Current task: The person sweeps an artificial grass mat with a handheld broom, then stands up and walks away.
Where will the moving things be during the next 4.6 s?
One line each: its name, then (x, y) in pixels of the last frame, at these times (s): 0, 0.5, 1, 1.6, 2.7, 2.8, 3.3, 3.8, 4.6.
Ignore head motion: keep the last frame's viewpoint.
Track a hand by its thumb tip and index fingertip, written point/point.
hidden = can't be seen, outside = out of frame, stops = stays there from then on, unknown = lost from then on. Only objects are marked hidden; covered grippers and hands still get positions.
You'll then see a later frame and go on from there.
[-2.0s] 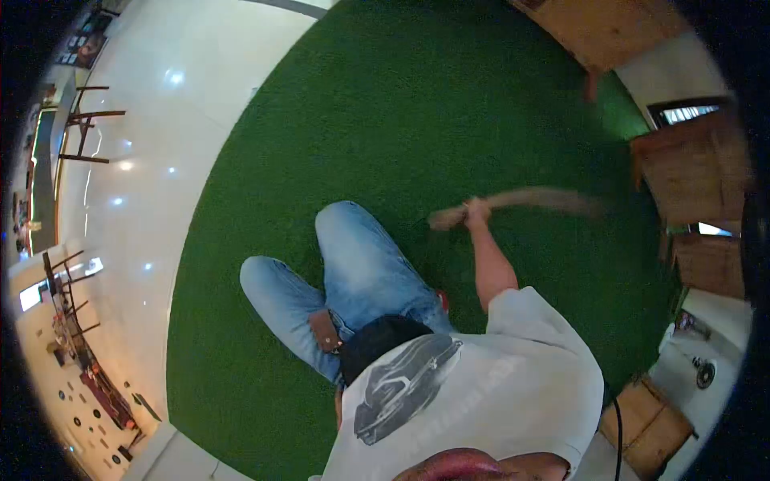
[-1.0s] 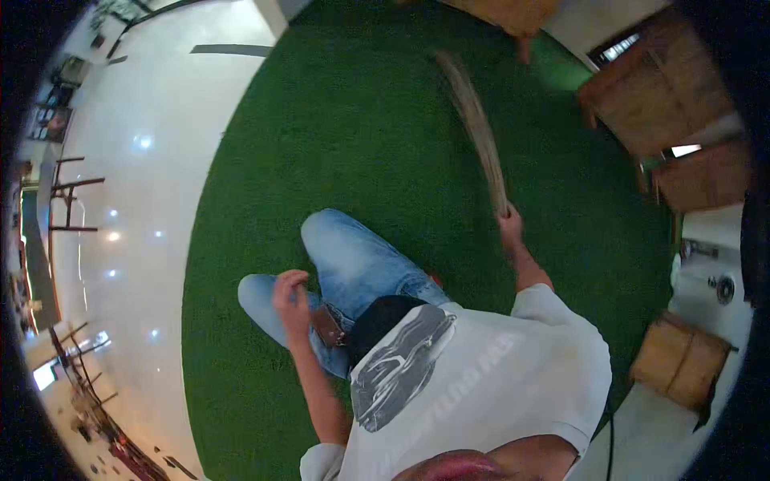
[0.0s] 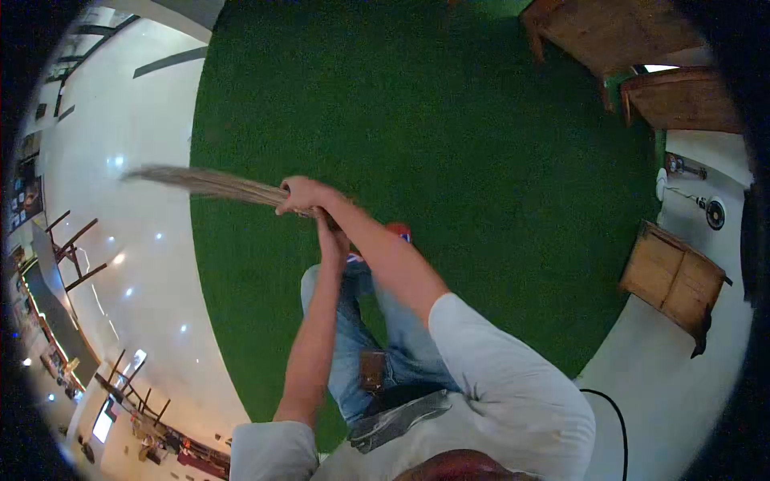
handheld straw broom: (241, 189) (468, 225) (192, 211) (422, 202) (330, 181) (413, 210) (335, 200) (194, 274) (349, 249)
left hand: (317, 208)/(338, 198) (437, 288)/(431, 286) (234, 213)/(241, 204) (385, 283)/(380, 271) (343, 285)/(340, 282) (380, 299)/(376, 289) (320, 274)/(324, 278) (253, 301)/(260, 296) (337, 316)/(340, 322)
right hand: (281, 214)/(286, 198) (435, 255)/(442, 252) (217, 223)/(212, 212) (380, 255)/(382, 254) (321, 263)/(327, 262) (376, 263)/(375, 267) (309, 261)/(314, 263) (229, 304)/(232, 299) (329, 301)/(332, 302)

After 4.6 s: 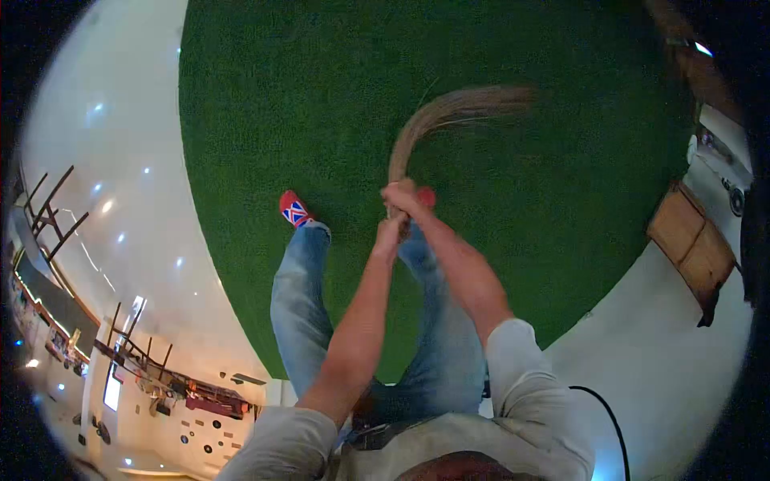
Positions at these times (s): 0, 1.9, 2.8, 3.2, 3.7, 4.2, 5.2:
handheld straw broom: (421, 120) (429, 162) (234, 233) (293, 218) (429, 210) (293, 182) (462, 247)
left hand: (405, 213)/(407, 223) (406, 300)/(401, 283) (279, 251)/(286, 240) (348, 337)/(336, 318) (411, 281)/(406, 283) (314, 241)/(318, 234) (417, 332)/(412, 322)
right hand: (385, 193)/(389, 195) (384, 262)/(388, 261) (257, 254)/(260, 244) (322, 304)/(324, 295) (397, 252)/(399, 254) (297, 229)/(303, 224) (411, 302)/(414, 301)

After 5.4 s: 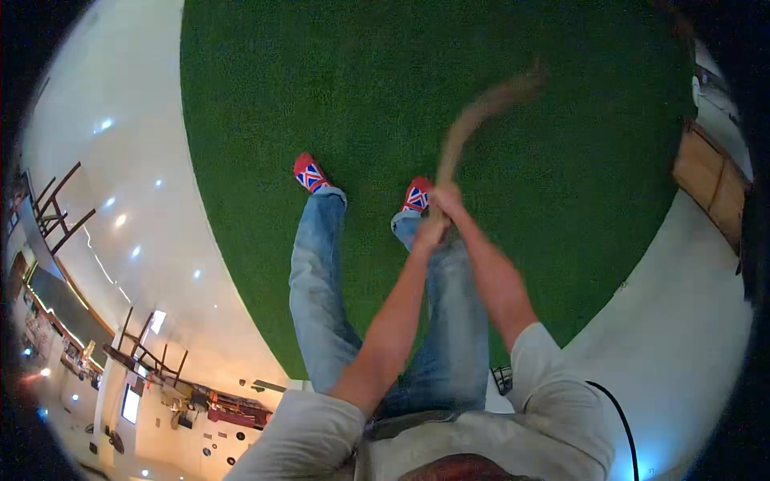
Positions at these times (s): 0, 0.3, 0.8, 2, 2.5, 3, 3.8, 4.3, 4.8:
handheld straw broom: (464, 125) (286, 102) (254, 184) (222, 261) (458, 219) (259, 179) (454, 202) (197, 274) (390, 228)
left hand: (449, 221)/(444, 228) (326, 171)/(333, 166) (361, 250)/(365, 248) (284, 257)/(288, 249) (413, 277)/(402, 268) (292, 237)/(298, 237) (434, 286)/(429, 291) (291, 290)/(295, 275) (312, 355)/(311, 347)
right hand: (429, 192)/(433, 197) (302, 165)/(306, 160) (315, 248)/(313, 234) (243, 270)/(242, 266) (416, 240)/(414, 244) (272, 229)/(278, 222) (416, 253)/(418, 256) (253, 291)/(235, 274) (396, 295)/(402, 270)

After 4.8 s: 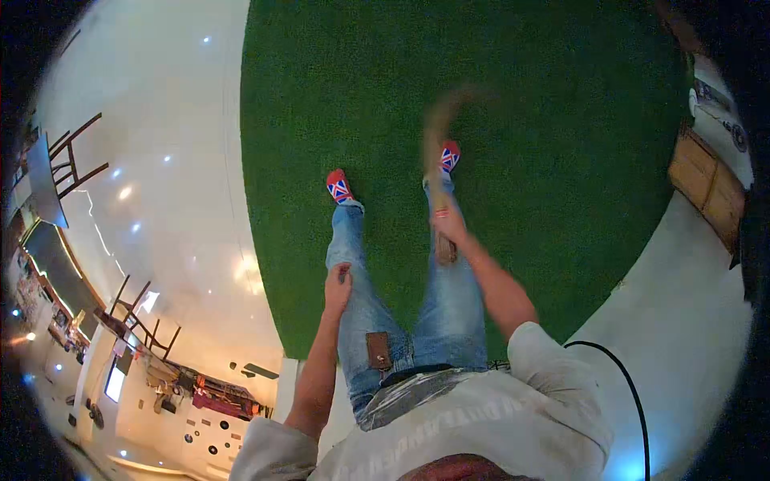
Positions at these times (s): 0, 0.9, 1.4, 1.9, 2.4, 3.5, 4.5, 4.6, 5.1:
handheld straw broom: (433, 156) (282, 139) (259, 181) (472, 205) (276, 236) (352, 167) (444, 184) (451, 199) (295, 182)
left hand: (348, 273)/(347, 266) (347, 288)/(321, 283) (344, 296)/(316, 288) (347, 288)/(323, 289) (358, 293)/(333, 293) (323, 278)/(302, 276) (328, 280)/(306, 278) stops
right hand: (434, 217)/(440, 195) (306, 181)/(301, 156) (317, 241)/(322, 230) (440, 239)/(444, 241) (350, 273)/(347, 257) (362, 243)/(368, 233) (411, 232)/(417, 227) (405, 223)/(409, 222) (345, 243)/(349, 228)

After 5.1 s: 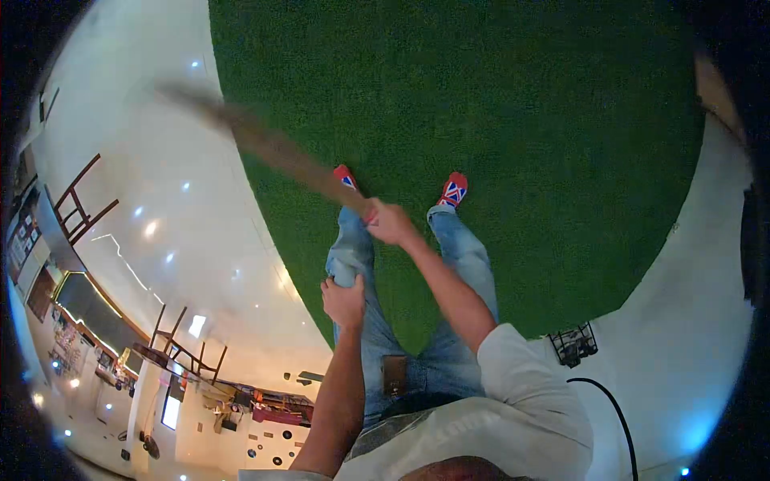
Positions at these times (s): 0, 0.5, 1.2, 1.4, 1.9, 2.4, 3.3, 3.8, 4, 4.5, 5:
handheld straw broom: (286, 156) (326, 138) (531, 169) (472, 158) (277, 228) (406, 175) (508, 210) (273, 189) (256, 261) (458, 203) (241, 309)
left hand: (358, 278)/(330, 280) (360, 278)/(332, 282) (389, 310)/(357, 312) (393, 314)/(362, 313) (386, 317)/(356, 317) (383, 312)/(355, 312) (381, 312)/(355, 314) (367, 312)/(343, 313) (360, 313)/(338, 313) (351, 322)/(332, 320) (358, 325)/(337, 322)
right hand: (371, 224)/(372, 203) (354, 209)/(356, 203) (502, 231)/(507, 231) (447, 223)/(449, 227) (349, 268)/(346, 254) (401, 242)/(406, 245) (468, 244)/(470, 244) (291, 253)/(296, 249) (298, 267)/(299, 261) (429, 258)/(435, 252) (281, 297)/(277, 290)

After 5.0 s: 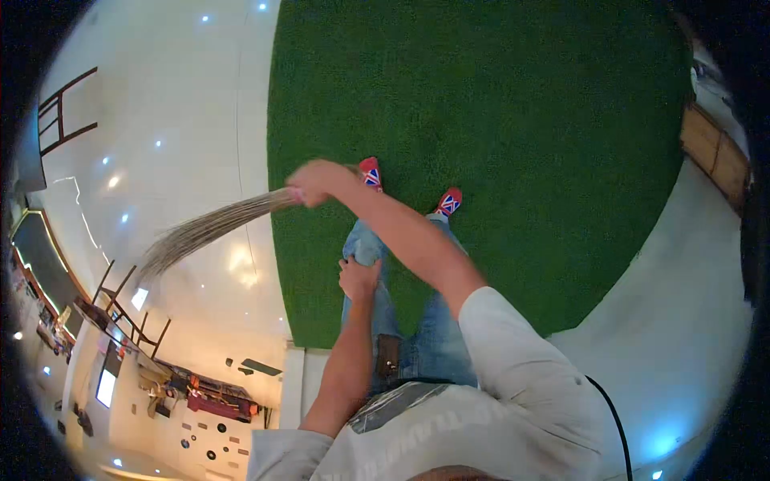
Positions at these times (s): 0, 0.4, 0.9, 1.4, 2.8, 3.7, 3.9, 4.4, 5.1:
handheld straw broom: (247, 210) (461, 134) (357, 168) (440, 158) (455, 157) (466, 183) (520, 224) (393, 169) (383, 196)
left hand: (377, 263)/(350, 259) (392, 272)/(362, 267) (400, 274)/(373, 271) (395, 275)/(368, 273) (371, 261)/(345, 256) (379, 290)/(353, 283) (381, 303)/(355, 296) (340, 308)/(320, 307) (337, 308)/(317, 304)
right hand: (307, 202)/(302, 194) (439, 205)/(448, 194) (383, 221)/(383, 216) (438, 236)/(444, 226) (427, 195)/(424, 198) (452, 250)/(461, 240) (486, 262)/(493, 260) (356, 203)/(358, 207) (390, 263)/(398, 252)

